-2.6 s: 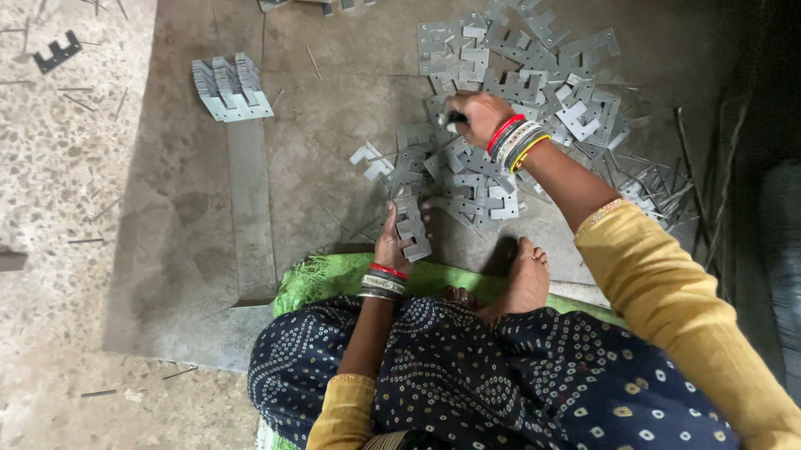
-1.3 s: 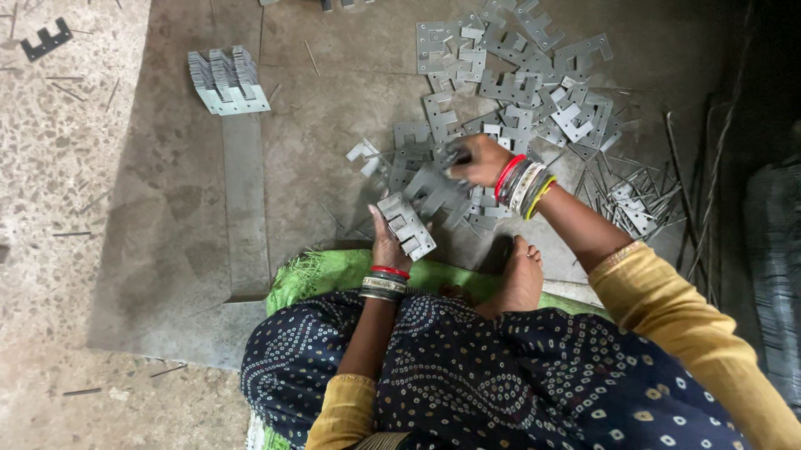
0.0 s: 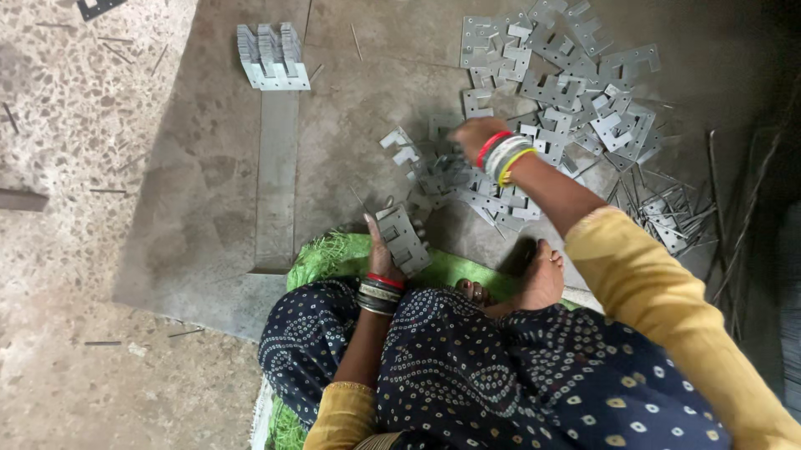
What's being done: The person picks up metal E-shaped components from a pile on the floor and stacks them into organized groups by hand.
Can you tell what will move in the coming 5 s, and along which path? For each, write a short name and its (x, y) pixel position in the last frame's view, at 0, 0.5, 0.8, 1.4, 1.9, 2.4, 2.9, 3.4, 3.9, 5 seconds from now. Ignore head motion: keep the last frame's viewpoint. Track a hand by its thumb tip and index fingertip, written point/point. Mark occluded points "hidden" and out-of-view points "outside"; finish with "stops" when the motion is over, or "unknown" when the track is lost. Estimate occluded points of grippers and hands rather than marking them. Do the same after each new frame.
grey metal E-shaped plate: (400, 146) (400, 146) (400, 146) (400, 146) (400, 146) (400, 146) (403, 153) (397, 199) hidden hidden
left hand: (362, 219)/(404, 212) (409, 230)/(406, 221) (400, 226)/(408, 218) (396, 225)/(406, 217) (363, 217)/(401, 210) (368, 220)/(407, 212) (377, 224)/(399, 216) (365, 222)/(396, 212) (388, 227)/(389, 218) (362, 225)/(391, 218)
right hand: (471, 154)/(455, 141) (445, 170)/(466, 145) (474, 146)/(483, 126) (436, 194)/(448, 183) (451, 200)/(448, 175) (464, 169)/(464, 155) (428, 174)/(432, 144) (430, 201)/(434, 182) (425, 184)/(429, 169) (442, 185)/(431, 182)

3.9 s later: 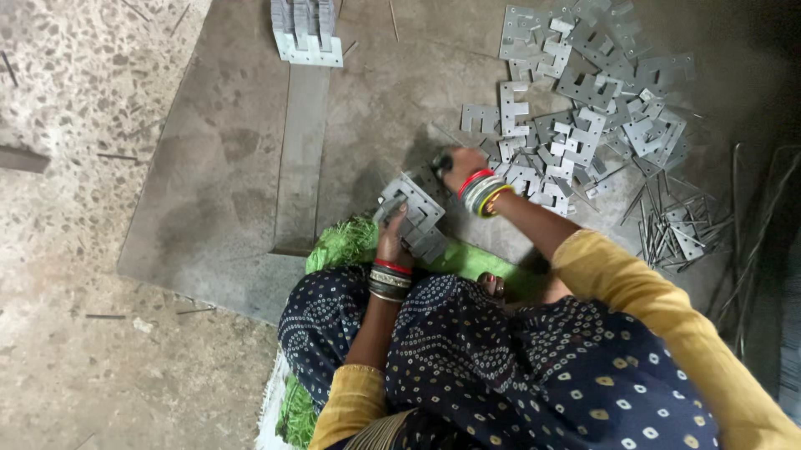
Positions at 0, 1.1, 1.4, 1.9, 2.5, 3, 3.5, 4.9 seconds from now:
bunch of metal E-shaped plates: (412, 216) (407, 219) (412, 221) (412, 217) (415, 216) (428, 223) (436, 229) (467, 208)
grey metal E-shaped plate: (513, 109) (513, 109) (513, 109) (502, 113) (494, 116) hidden hidden hidden
left hand: (401, 208)/(402, 199) (375, 204)/(403, 199) (367, 205)/(407, 194) (380, 203)/(412, 194) (393, 204)/(415, 198) (405, 202)/(427, 198) (396, 201)/(433, 199) (437, 182)/(464, 183)
right hand: (438, 167)/(443, 152) (458, 168)/(446, 165) (439, 161)/(423, 129) (492, 129)/(498, 117) (497, 123)/(487, 104) (498, 209)/(510, 183) (499, 198)/(487, 174) (541, 169)/(563, 139)

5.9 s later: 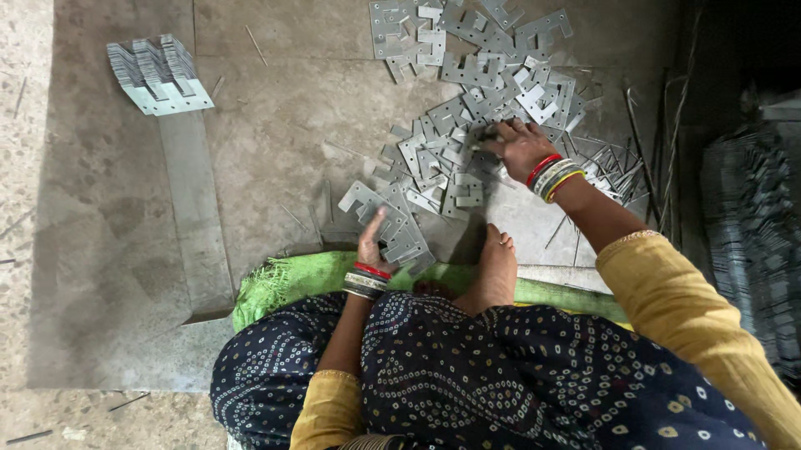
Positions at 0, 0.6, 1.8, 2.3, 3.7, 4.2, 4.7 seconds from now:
bunch of metal E-shaped plates: (392, 226) (394, 225) (389, 225) (388, 226) (388, 230) (368, 241) (329, 247)
left hand: (379, 215)/(390, 208) (365, 215)/(390, 209) (373, 221)/(385, 218) (370, 219)/(386, 218) (366, 225)/(384, 222) (354, 230)/(372, 225) (300, 245)/(327, 229)
right hand: (507, 157)/(485, 145) (470, 170)/(469, 149) (468, 174)/(465, 157) (452, 208)/(477, 179) (463, 175)/(452, 169) (388, 233)/(367, 221) (343, 237)/(325, 200)

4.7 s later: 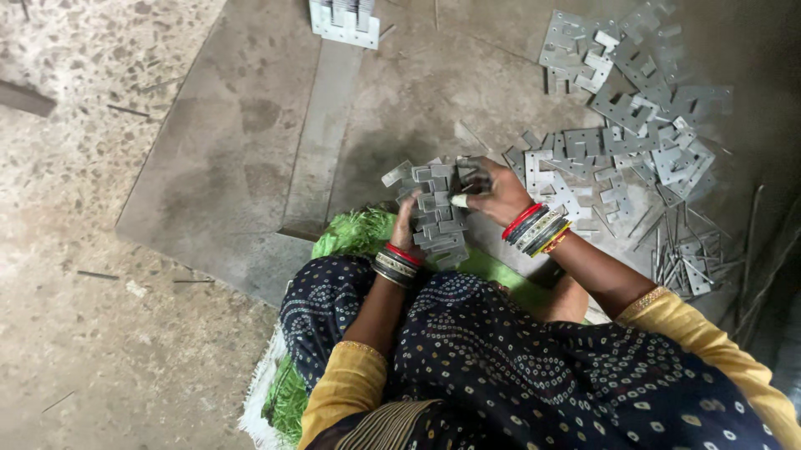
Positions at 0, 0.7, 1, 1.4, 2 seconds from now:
bunch of metal E-shaped plates: (437, 210) (333, 174) (330, 179) (306, 185) (307, 164)
left hand: (410, 198)/(435, 195) (327, 202)/(318, 164) (331, 207)/(324, 173) (243, 160)/(272, 165) (226, 138)/(263, 116)
right hand: (462, 204)/(457, 166) (343, 193)/(333, 133) (342, 205)/(324, 153) (342, 192)/(323, 151) (334, 190)/(326, 131)

